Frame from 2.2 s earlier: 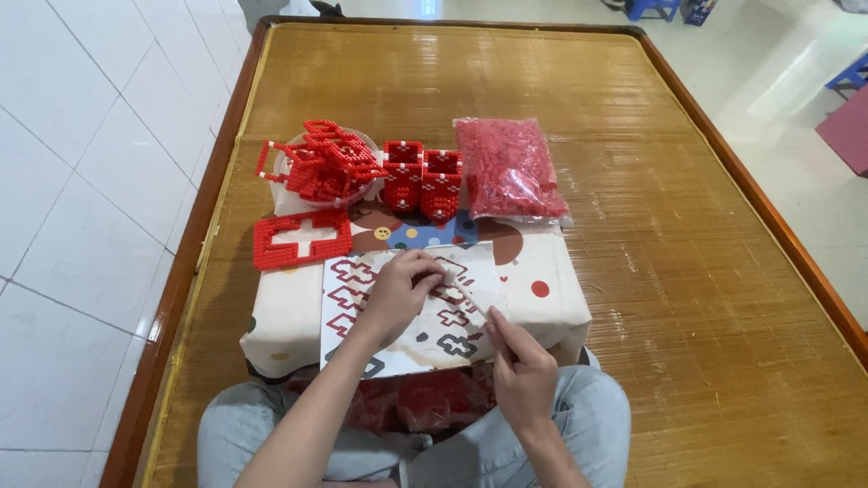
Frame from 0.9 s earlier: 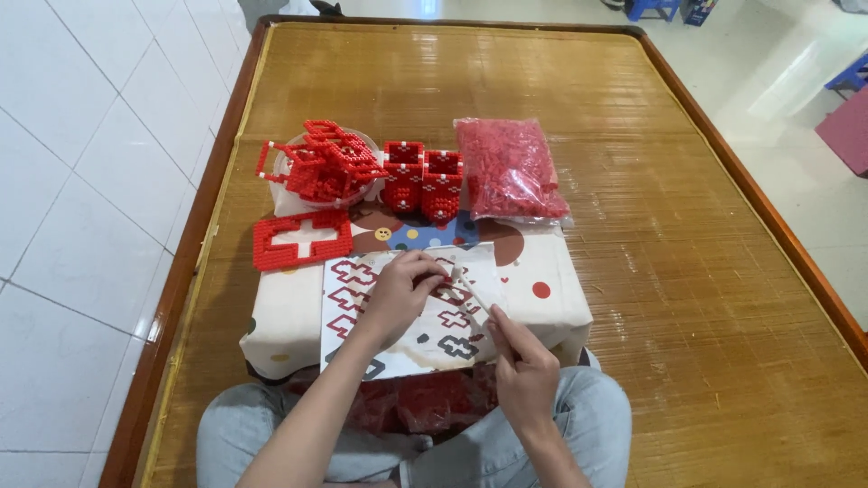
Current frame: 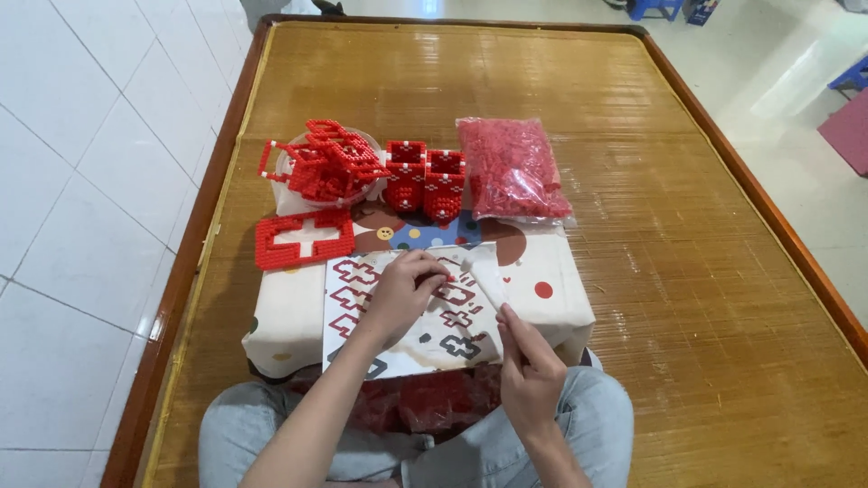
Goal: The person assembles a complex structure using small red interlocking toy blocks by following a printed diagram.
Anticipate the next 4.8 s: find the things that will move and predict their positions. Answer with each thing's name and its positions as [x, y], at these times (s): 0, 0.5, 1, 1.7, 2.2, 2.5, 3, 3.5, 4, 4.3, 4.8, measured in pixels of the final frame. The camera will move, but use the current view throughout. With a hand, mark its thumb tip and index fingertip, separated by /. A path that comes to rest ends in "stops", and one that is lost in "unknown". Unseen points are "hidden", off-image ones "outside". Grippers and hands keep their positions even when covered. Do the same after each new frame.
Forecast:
small white toy hammer: [487, 296] [490, 295] [534, 278] [526, 272] stops
red and white block strip: [448, 278] [449, 279] [448, 280] [447, 278] [444, 270] [444, 266] [428, 264] [423, 256] stops
left hand: [442, 278]/[450, 280] [443, 278]/[451, 281] [446, 280]/[450, 271] [444, 278]/[455, 266] [441, 273]/[452, 270] [443, 275]/[454, 262] [441, 278]/[448, 269] [438, 263]/[442, 260] stops
right hand: [501, 333]/[505, 306] [506, 333]/[514, 307] [544, 305]/[555, 287] [529, 291]/[542, 278] [377, 392]/[376, 392] [370, 395]/[357, 407] [373, 394]/[370, 400] [371, 397]/[369, 391] [364, 395]/[357, 393] [371, 399]/[367, 400] [374, 397]/[361, 383]

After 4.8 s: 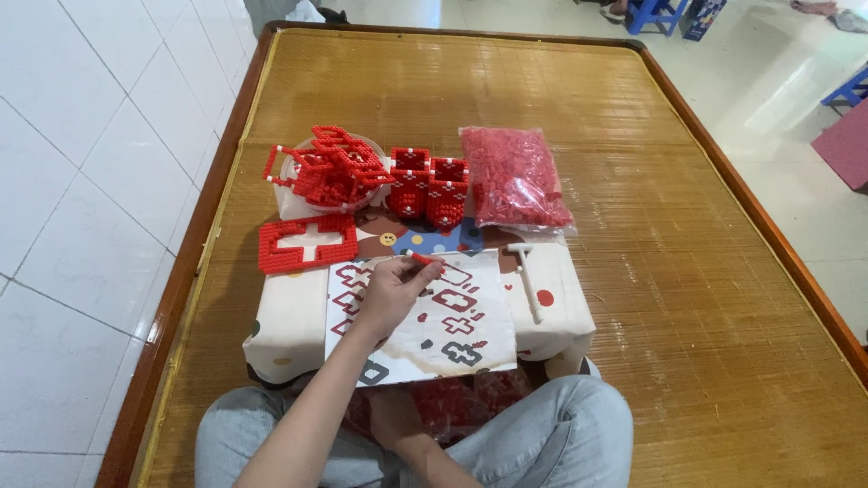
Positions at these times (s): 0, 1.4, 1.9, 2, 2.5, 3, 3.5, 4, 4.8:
red and white block strip: [423, 259] [423, 259] [418, 258] [416, 272] [417, 278] [413, 278] [416, 276] [417, 271] [417, 269]
small red toy block: hidden [418, 406] [472, 269] [473, 266] [481, 258] [455, 263] [444, 270] stops
left hand: [438, 265]/[441, 264] [438, 266]/[442, 266] [436, 269]/[438, 264] [442, 274]/[439, 263] stops
right hand: [373, 401]/[360, 388] [420, 420]/[413, 420] [471, 278]/[472, 270] [470, 272]/[472, 264] [479, 267]/[481, 252] [451, 273]/[449, 257] [443, 282]/[441, 262] [446, 281]/[442, 265] [449, 284]/[447, 269]

